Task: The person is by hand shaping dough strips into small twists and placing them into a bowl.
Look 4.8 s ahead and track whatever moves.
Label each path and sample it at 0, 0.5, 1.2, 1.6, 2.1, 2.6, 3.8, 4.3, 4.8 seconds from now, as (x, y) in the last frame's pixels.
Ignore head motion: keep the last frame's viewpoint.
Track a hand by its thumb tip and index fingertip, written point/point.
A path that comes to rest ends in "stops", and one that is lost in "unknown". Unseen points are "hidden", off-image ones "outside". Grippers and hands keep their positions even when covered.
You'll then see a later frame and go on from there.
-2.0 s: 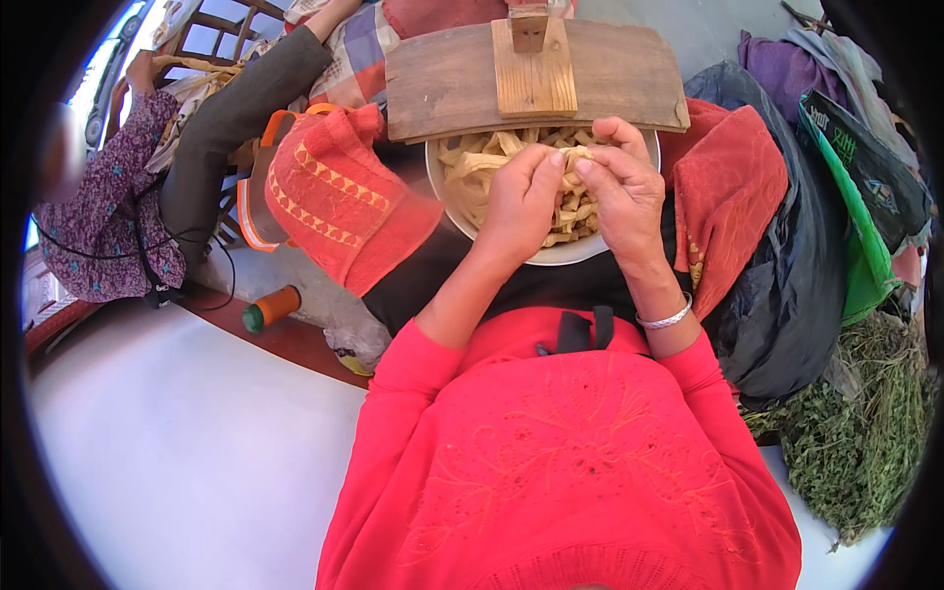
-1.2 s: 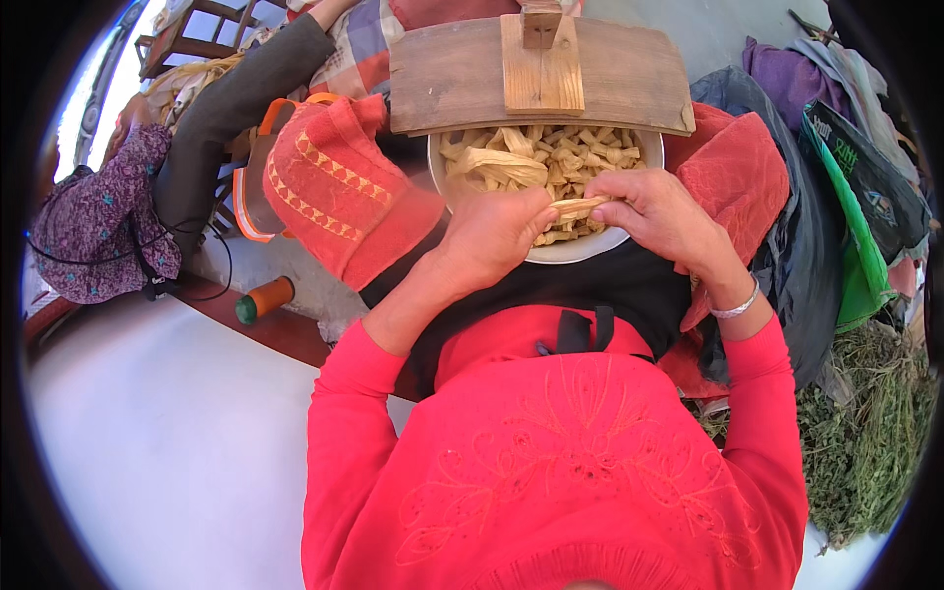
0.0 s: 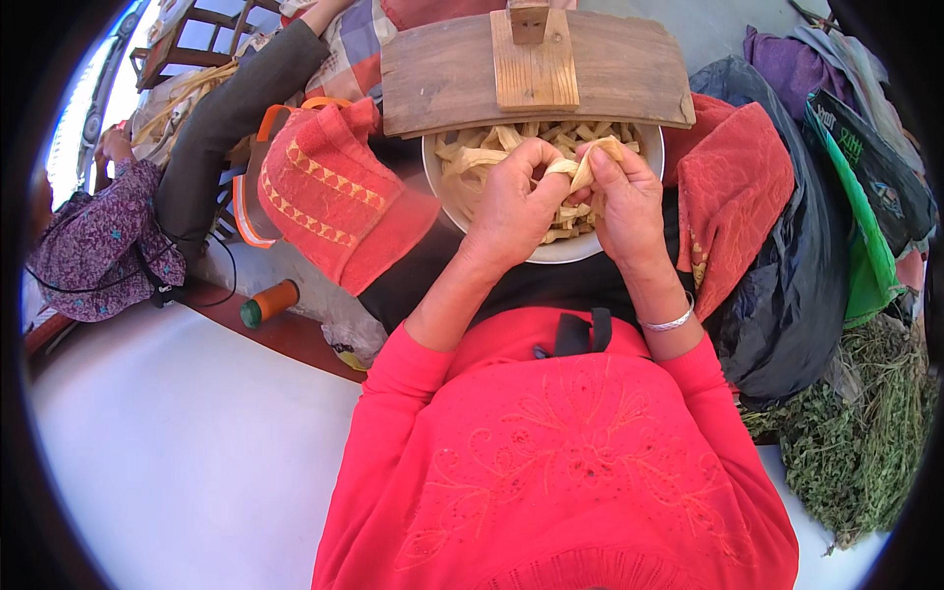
short pale yellow dough strip: (581, 167) (552, 214) (571, 193) (574, 191) (577, 189) (579, 201) (595, 209) (572, 167) (534, 65)
left hand: (566, 180)/(562, 177) (556, 217)/(555, 208) (557, 181)/(552, 163) (556, 196)/(564, 179) (569, 202)/(572, 199) (565, 205)/(568, 195) (579, 221)/(573, 200) (543, 167)/(541, 165) (508, 64)/(516, 61)
right hand: (594, 151)/(582, 146) (568, 213)/(552, 209) (577, 184)/(556, 176) (594, 200)/(566, 194) (589, 203)/(588, 173) (576, 221)/(586, 199) (595, 220)/(591, 205) (608, 172)/(604, 160) (565, 63)/(562, 61)

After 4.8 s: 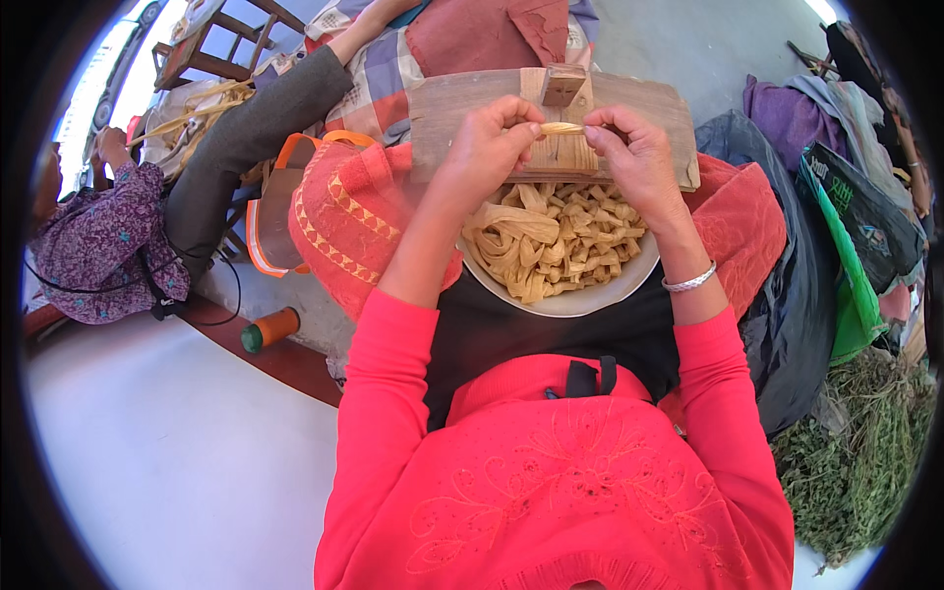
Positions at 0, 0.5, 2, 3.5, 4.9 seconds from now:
short pale yellow dough strip: (561, 128) (498, 127) (553, 262) (584, 263) hidden
long pale yellow dough strip: (513, 223) (513, 223) (513, 223) (513, 223) (625, 366)
left hand: (537, 125)/(543, 122) (490, 120)/(504, 107) (556, 274)/(554, 257) (578, 272)/(575, 300) (604, 374)/(628, 288)
right hand: (589, 129)/(585, 126) (627, 154)/(608, 143) (606, 291)/(602, 267) (602, 278)/(585, 259) (626, 402)/(656, 365)

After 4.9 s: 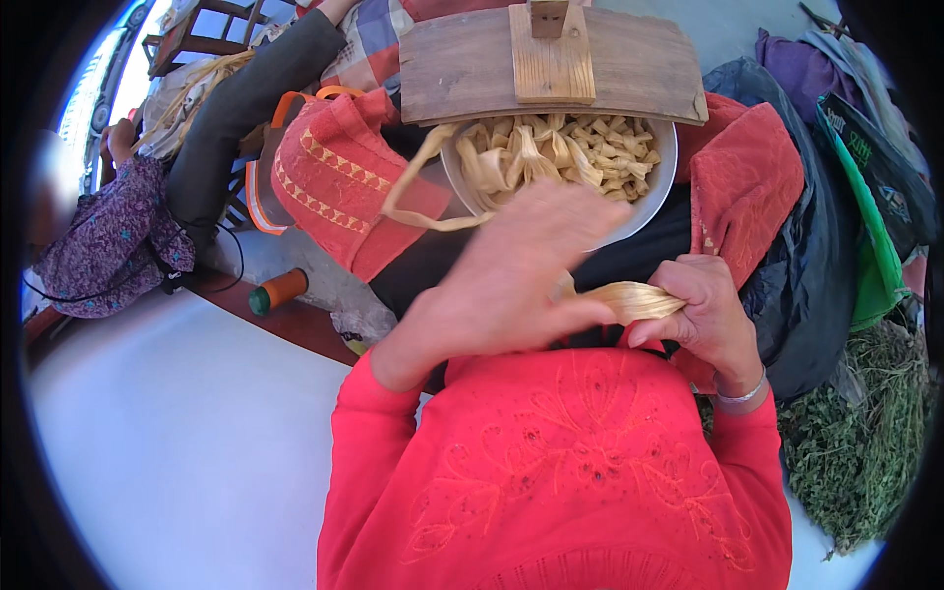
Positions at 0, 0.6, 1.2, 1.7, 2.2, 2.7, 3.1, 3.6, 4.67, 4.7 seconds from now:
long pale yellow dough strip: (627, 301) (607, 223) (615, 124) (614, 147) (588, 157) (593, 107) (593, 112) (594, 133) (561, 186) (559, 185)
left hand: (603, 309)/(625, 210) (621, 134)/(605, 157) (592, 140)/(600, 114) (622, 166)/(619, 122) (563, 162)/(574, 173) (572, 121)/(570, 106) (579, 124)/(582, 111) (575, 129)/(575, 129) (565, 102)/(570, 107) (580, 110)/(588, 115)
right hand: (630, 344)/(665, 304) (597, 262)/(586, 267) (607, 117)/(615, 118) (606, 147)/(594, 141) (615, 114)/(616, 106) (617, 106)/(623, 91) (601, 119)/(589, 107) (604, 129)/(587, 105) (568, 83)/(580, 86) (566, 84)/(580, 88)

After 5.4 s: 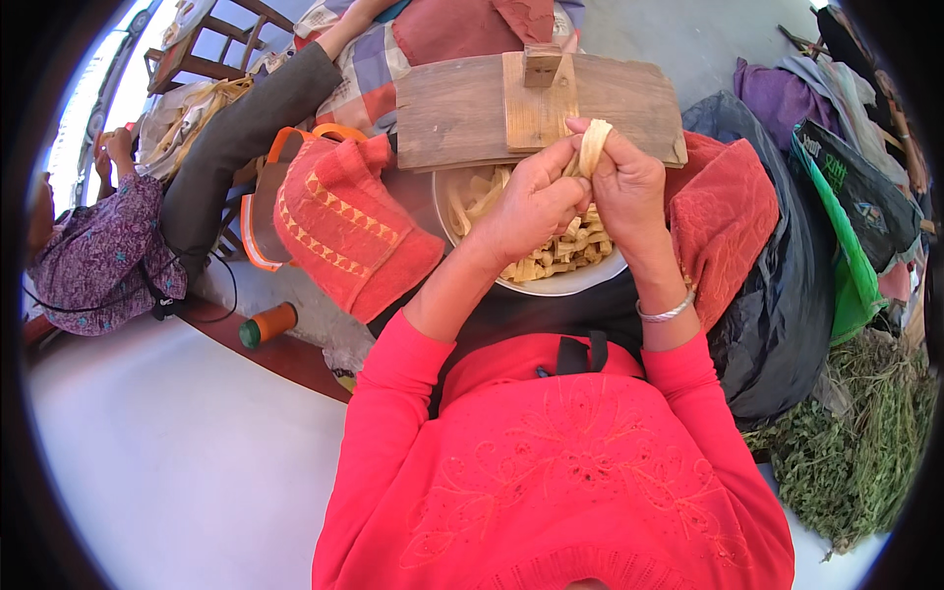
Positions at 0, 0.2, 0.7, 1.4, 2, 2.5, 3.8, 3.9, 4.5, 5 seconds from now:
long pale yellow dough strip: (592, 147) (578, 146) (577, 196) (562, 184) (570, 162) (538, 115) (580, 139) (583, 153) (574, 165) (558, 177)
left hand: (587, 173)/(601, 172) (576, 175)/(585, 165) (567, 208)/(571, 175) (556, 207)/(559, 212) (559, 165)/(554, 159) (517, 110)/(518, 111) (575, 169)/(580, 164) (564, 170)/(569, 156) (566, 165)/(561, 158) (535, 186)/(537, 175)
right hand: (583, 142)/(572, 123) (578, 149)/(566, 127) (573, 186)/(559, 196) (587, 143)/(585, 134) (589, 158)/(583, 150) (570, 119)/(567, 114) (583, 137)/(577, 117) (583, 152)/(583, 142) (580, 175)/(580, 171) (587, 150)/(580, 146)

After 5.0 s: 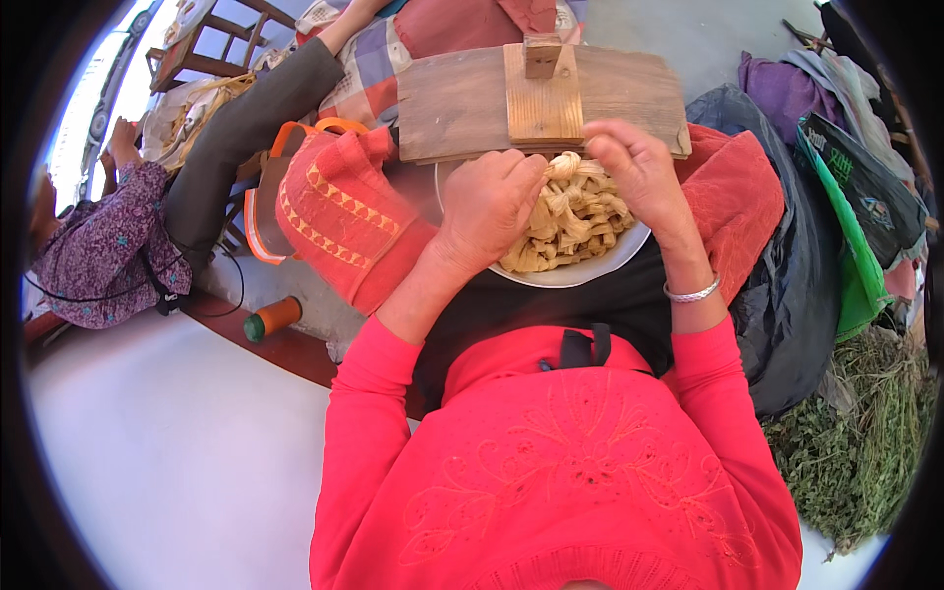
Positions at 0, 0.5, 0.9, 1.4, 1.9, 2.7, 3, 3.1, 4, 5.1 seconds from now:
long pale yellow dough strip: (562, 168) (570, 155) (553, 115) (512, 108) (552, 200) (579, 150) (582, 175) (583, 178) (565, 203) (556, 109)
left hand: (538, 177)/(540, 166) (553, 156)/(549, 154) (533, 114)/(533, 121) (501, 99)/(499, 105) (538, 178)/(523, 191) (573, 171)/(575, 163) (564, 181)/(578, 152) (572, 188)/(581, 154) (559, 173)/(557, 166) (534, 111)/(536, 108)
right hand: (591, 141)/(585, 137) (584, 140)/(580, 137) (578, 109)/(572, 112) (585, 114)/(585, 111) (571, 178)/(592, 193) (584, 145)/(596, 155) (576, 167)/(559, 179) (579, 174)/(561, 170) (572, 151)/(559, 143) (580, 97)/(575, 98)

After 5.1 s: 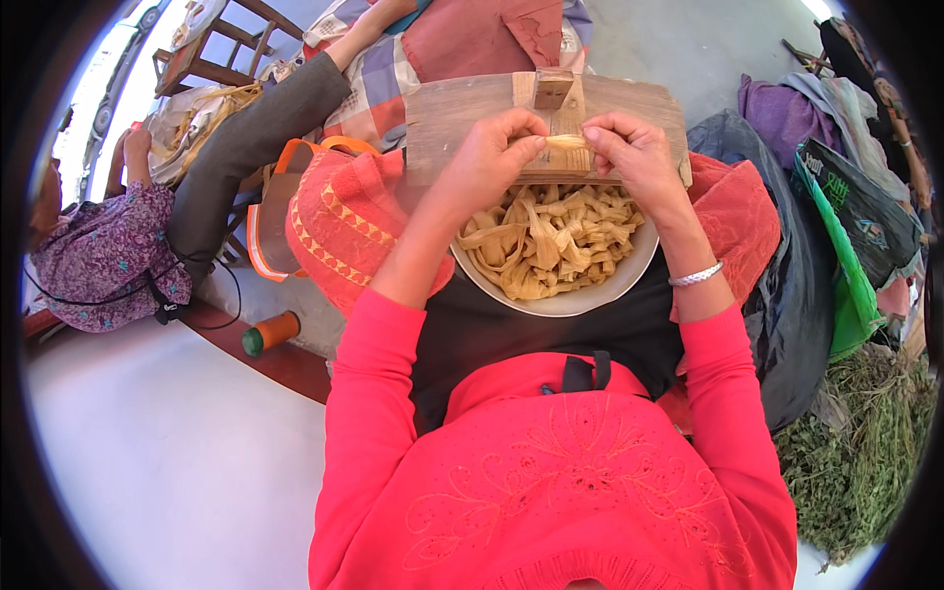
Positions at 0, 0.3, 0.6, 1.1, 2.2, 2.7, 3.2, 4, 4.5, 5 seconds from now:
long pale yellow dough strip: (563, 142) (549, 139) (530, 149) (597, 343) (579, 223) (590, 195) (577, 244) (582, 204) (546, 136) (568, 227)
left hand: (542, 143)/(543, 140) (527, 133)/(525, 134) (513, 145)/(514, 149) (600, 290)/(587, 270) (555, 229)/(578, 199) (580, 206)/(578, 187) (574, 263)/(569, 265) (570, 203)/(567, 194) (522, 137)/(522, 133) (578, 192)/(588, 197)
right hand: (587, 130)/(582, 131) (578, 140)/(576, 138) (580, 157)/(585, 148) (593, 312)/(602, 322) (580, 222)/(555, 213) (590, 212)/(583, 202) (666, 140)/(655, 125) (598, 180)/(582, 174) (578, 134)/(573, 135) (568, 172)/(580, 174)

